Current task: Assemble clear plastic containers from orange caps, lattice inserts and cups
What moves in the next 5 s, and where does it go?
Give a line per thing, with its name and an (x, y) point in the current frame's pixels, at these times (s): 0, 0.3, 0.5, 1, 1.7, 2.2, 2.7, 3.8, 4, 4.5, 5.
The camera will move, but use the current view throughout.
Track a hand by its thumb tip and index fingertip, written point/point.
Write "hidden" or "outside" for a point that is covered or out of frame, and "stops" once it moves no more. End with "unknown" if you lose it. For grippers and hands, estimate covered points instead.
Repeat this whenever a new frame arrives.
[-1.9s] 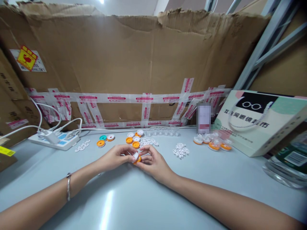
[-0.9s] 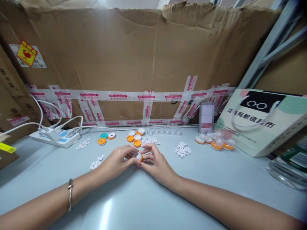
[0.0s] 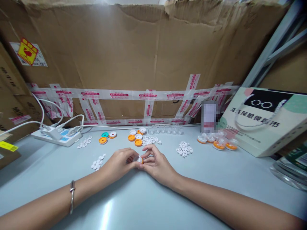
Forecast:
orange cap with white inner ring: (140, 160) (140, 160) (139, 162) (133, 165) (134, 167) stops
white lattice holder stem: hidden hidden hidden hidden (178, 152) (176, 155) (144, 160) (139, 151) (140, 152) (140, 154) (140, 156)
white lattice insert: hidden hidden hidden hidden hidden hidden hidden (148, 148) (144, 151) (142, 153) (141, 155)
left hand: (141, 164)/(139, 162) (142, 165)/(142, 162) (140, 165)/(143, 161) (131, 170)/(137, 169) (130, 172)/(139, 166) (139, 174)/(142, 156) (139, 163)/(141, 162) (134, 153)/(136, 154) (135, 154)/(137, 155) (135, 156)/(138, 157) (136, 158)/(138, 160)
right hand: (136, 168)/(143, 152) (137, 168)/(144, 151) (138, 165)/(145, 151) (153, 147)/(154, 148) (178, 154)/(178, 152) (176, 155)/(178, 152) (141, 158)/(147, 156) (148, 147)/(147, 144) (144, 152)/(142, 146) (142, 154)/(141, 151) (141, 156)/(141, 153)

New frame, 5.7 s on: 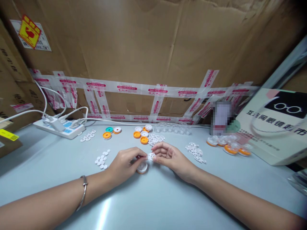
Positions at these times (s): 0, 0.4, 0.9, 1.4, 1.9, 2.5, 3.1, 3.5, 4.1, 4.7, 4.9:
white lattice holder stem: (150, 157) (150, 158) (151, 158) (150, 155) (150, 153) (150, 154) (150, 154) (150, 155) (150, 157) (154, 150) (150, 159)
white lattice insert: hidden hidden hidden hidden hidden (162, 139) (154, 149) (151, 155) (151, 157) (156, 150) (151, 158)
left hand: (144, 158)/(147, 160) (144, 159)/(147, 161) (145, 159)/(150, 159) (144, 156)/(148, 158) (144, 154)/(146, 157) (144, 154)/(146, 157) (144, 154)/(147, 157) (144, 155)/(147, 158) (145, 157)/(148, 159) (146, 181)/(144, 162) (147, 173)/(143, 167)
right hand: (151, 161)/(153, 152) (151, 163)/(152, 155) (152, 160)/(154, 154) (152, 154)/(151, 159) (161, 144)/(157, 142) (161, 139)/(164, 140) (155, 151)/(153, 145) (152, 156)/(148, 152) (151, 157)/(149, 154) (155, 150)/(154, 146) (151, 160)/(150, 158)

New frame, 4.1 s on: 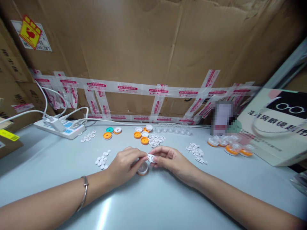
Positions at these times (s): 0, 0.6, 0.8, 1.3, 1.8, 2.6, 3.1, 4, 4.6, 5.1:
orange cap with white inner ring: (143, 169) (143, 169) (143, 167) (145, 168) (145, 169) (145, 158) (148, 157) (150, 160) stops
white lattice holder stem: (150, 158) (154, 151) (150, 160) (147, 166) (145, 167) (145, 155) (147, 150) (151, 154) stops
white lattice insert: (152, 158) (156, 150) (152, 159) (148, 165) (147, 160) (145, 153) (147, 148) (151, 153) stops
clear plastic cup: hidden hidden hidden hidden hidden hidden (190, 130) (156, 146) (154, 152) (154, 154)
left hand: (145, 157)/(148, 160) (147, 182)/(145, 163) (147, 174)/(144, 167) (153, 180)/(145, 167) (153, 180)/(145, 168) (148, 165)/(149, 157) (152, 160)/(148, 154) (153, 164)/(151, 156) stops
right hand: (152, 158)/(149, 155) (156, 151)/(154, 147) (152, 161)/(151, 159) (149, 166)/(144, 167) (148, 168)/(142, 170) (179, 125)/(177, 123) (187, 131)/(191, 127) (156, 152)/(154, 146) (154, 156)/(152, 149) (151, 157)/(155, 153)

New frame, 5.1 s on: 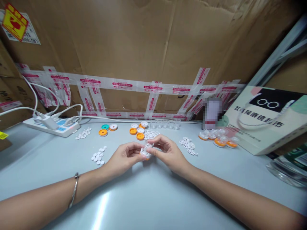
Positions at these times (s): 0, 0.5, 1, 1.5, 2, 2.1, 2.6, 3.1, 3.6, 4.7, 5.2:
right hand: (146, 150)/(150, 146) (150, 144)/(152, 144) (149, 145)/(155, 144) (150, 145)/(155, 145) (148, 148)/(154, 146) (151, 144)/(153, 144) (150, 145)/(152, 145) (148, 146)/(155, 132) (147, 148)/(150, 135) (151, 151)/(146, 140) (150, 157)/(149, 151)

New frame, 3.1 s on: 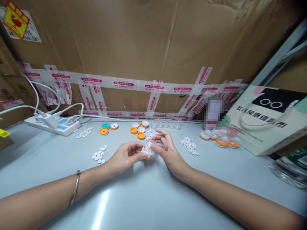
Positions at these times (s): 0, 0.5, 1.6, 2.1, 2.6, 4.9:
orange cap with white inner ring: (147, 154) (147, 156) (147, 155) (147, 156) (147, 156) (215, 144)
clear plastic cup: (150, 147) (150, 151) (152, 146) (154, 150) (154, 150) (217, 138)
right hand: (150, 146)/(156, 131) (148, 147)/(151, 134) (152, 151)/(148, 139) (151, 157)/(150, 150) (152, 158)/(149, 147) (170, 130)/(170, 132)

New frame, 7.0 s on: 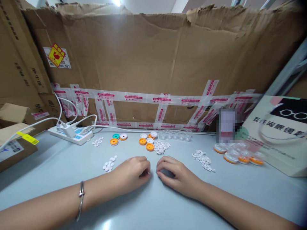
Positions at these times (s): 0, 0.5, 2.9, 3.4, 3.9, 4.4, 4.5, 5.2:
small white disc with peg: (117, 158) (149, 176) (149, 176) (149, 176) (149, 176) (147, 180) stops
teal cap: (116, 136) (116, 135) (149, 179) stops
left hand: (148, 177)/(150, 179) (119, 136)/(118, 134) unknown
right hand: (160, 174)/(157, 176) (160, 173)/(158, 176) (159, 178)/(154, 177) (158, 178)/(153, 176) (153, 191)/(150, 176) (145, 190)/(144, 181) (145, 189)/(143, 181) (147, 188)/(145, 180)

